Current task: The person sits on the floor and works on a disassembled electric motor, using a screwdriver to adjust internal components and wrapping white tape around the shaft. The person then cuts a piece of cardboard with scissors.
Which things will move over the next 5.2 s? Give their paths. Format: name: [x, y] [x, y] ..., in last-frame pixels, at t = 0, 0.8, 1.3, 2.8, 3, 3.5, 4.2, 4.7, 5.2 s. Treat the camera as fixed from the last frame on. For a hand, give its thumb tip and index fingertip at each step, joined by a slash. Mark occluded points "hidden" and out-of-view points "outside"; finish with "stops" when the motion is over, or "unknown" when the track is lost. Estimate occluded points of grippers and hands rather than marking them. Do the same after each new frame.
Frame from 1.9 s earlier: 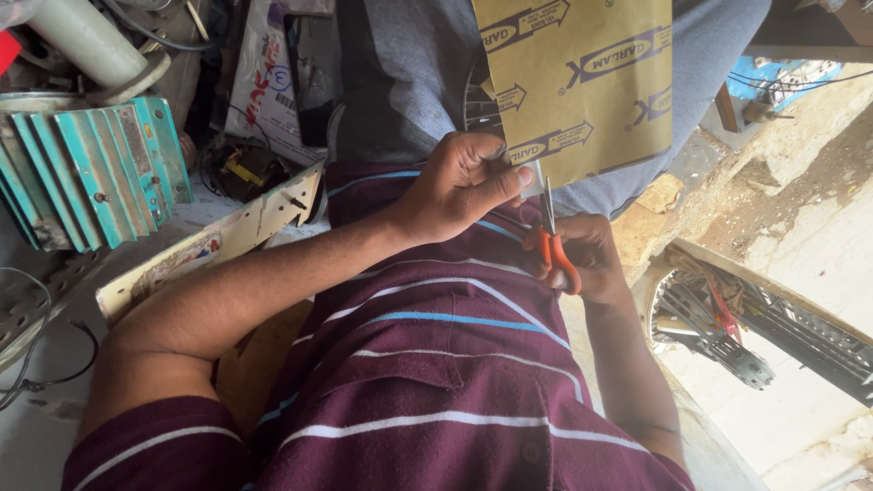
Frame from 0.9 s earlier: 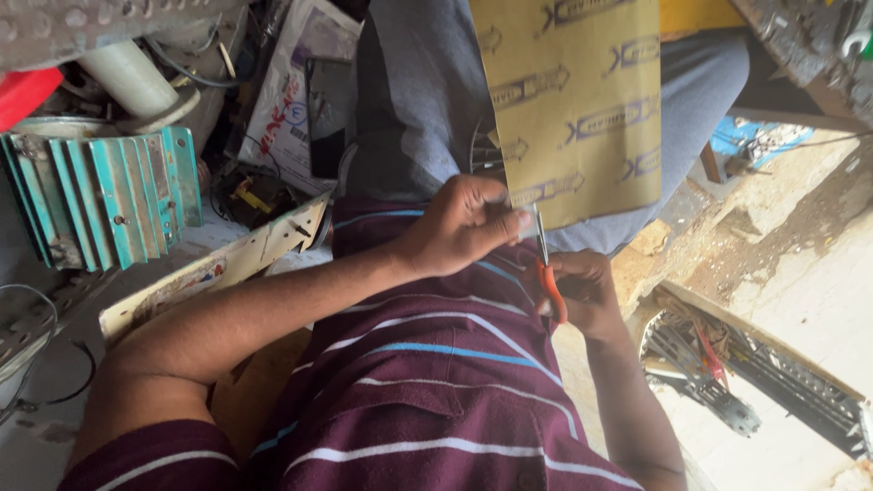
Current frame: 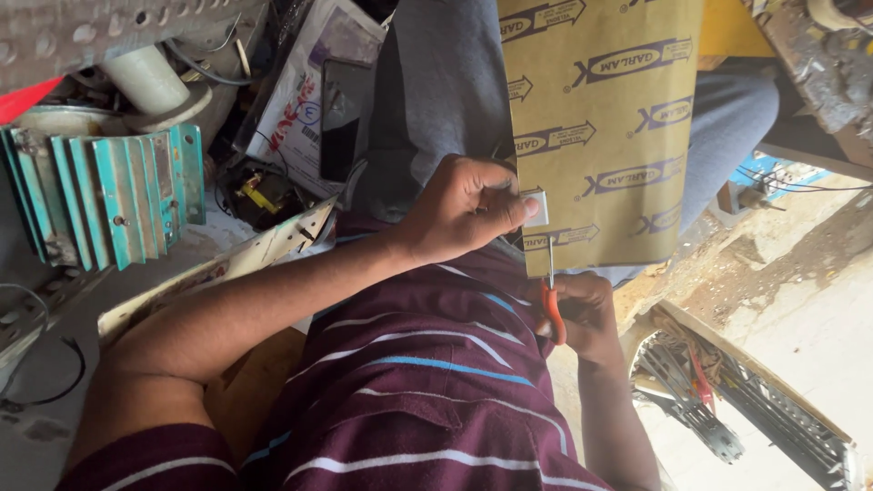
orange-handled scissors: [551, 288] [559, 291] [555, 287] [556, 278] [557, 279] [560, 270] [558, 281] [564, 284] [573, 290]
tan printed cardboard sheet: [600, 130] [597, 124] [591, 131] [590, 133] [588, 129] [587, 127] [570, 106] [569, 109] [584, 110]
small white template piece: [536, 207] [535, 207] [531, 206] [529, 205] [528, 208] [527, 214] [521, 200] [517, 186] [527, 191]
left hand: [535, 210]/[531, 218] [534, 210]/[534, 215] [527, 208]/[537, 211] [527, 208]/[539, 210] [525, 211]/[536, 212] [523, 218]/[530, 225] [519, 202]/[514, 213] [513, 189]/[514, 197] [521, 193]/[531, 198]
right hand: [536, 327]/[533, 292] [546, 327]/[538, 296] [546, 329]/[535, 297] [544, 317]/[541, 282] [545, 318]/[543, 282] [547, 303]/[544, 259] [547, 312]/[554, 262] [557, 315]/[557, 278] [568, 322]/[571, 274]

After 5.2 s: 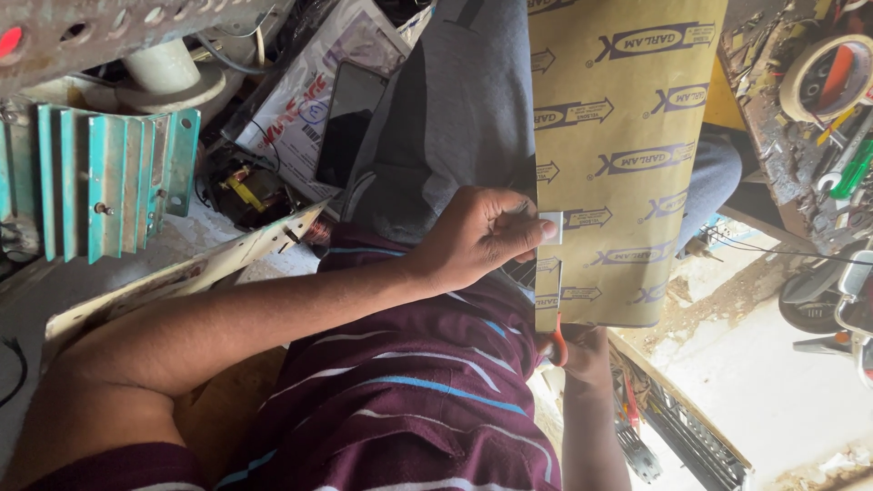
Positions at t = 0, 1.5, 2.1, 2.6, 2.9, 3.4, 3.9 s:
orange-handled scissors: [558, 316] [555, 304] [560, 321] [643, 446] [600, 326] [570, 317] [575, 289]
tan printed cardboard sheet: [619, 161] [602, 186] [606, 183] [604, 181] [609, 181] [605, 177] [602, 170]
left hand: [548, 231]/[551, 233] [539, 223]/[544, 226] [538, 233]/[543, 236] [538, 228]/[543, 235] [545, 236]/[551, 241] [548, 234]/[555, 245] [547, 242]/[547, 254]
right hand: [551, 348]/[556, 300] [543, 335]/[556, 283] [543, 320]/[543, 282] outside/[626, 426] [624, 325]/[597, 354] [568, 355]/[549, 333] [577, 331]/[548, 312]

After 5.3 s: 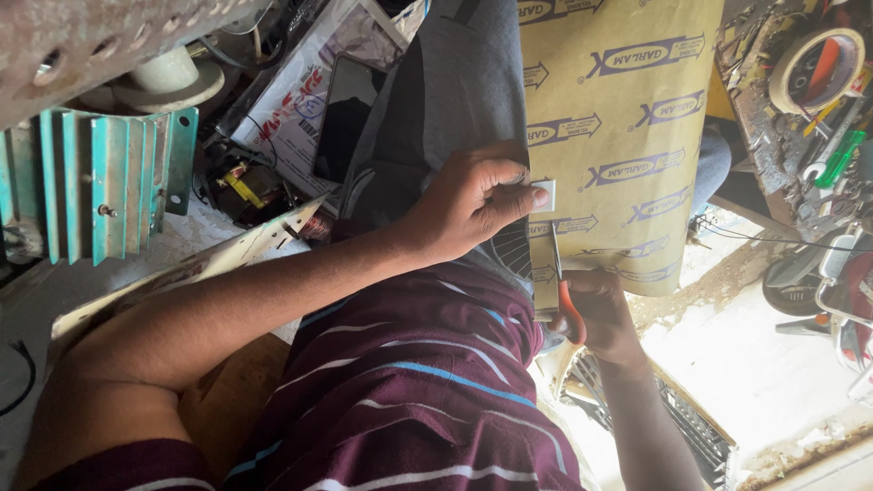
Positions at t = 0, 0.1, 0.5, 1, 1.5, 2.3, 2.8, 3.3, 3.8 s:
orange-handled scissors: [562, 284] [562, 284] [565, 284] [564, 283] [561, 282] [570, 269] [573, 269] [572, 266] [568, 262]
tan printed cardboard sheet: [617, 143] [615, 145] [612, 151] [611, 164] [608, 165] [607, 159] [592, 155] stops
left hand: [544, 199]/[546, 194] [544, 199]/[544, 196] [544, 194]/[547, 191] [545, 197]/[531, 206] [544, 193]/[543, 195] [539, 200]/[535, 213] [534, 197]/[535, 209] stops
right hand: [560, 321]/[555, 312] [561, 322]/[554, 311] [553, 320]/[535, 298] [558, 319]/[530, 294] [546, 318]/[535, 292] [555, 303]/[548, 291] [572, 311]/[562, 304] [565, 307]/[562, 299] [558, 299]/[555, 294]

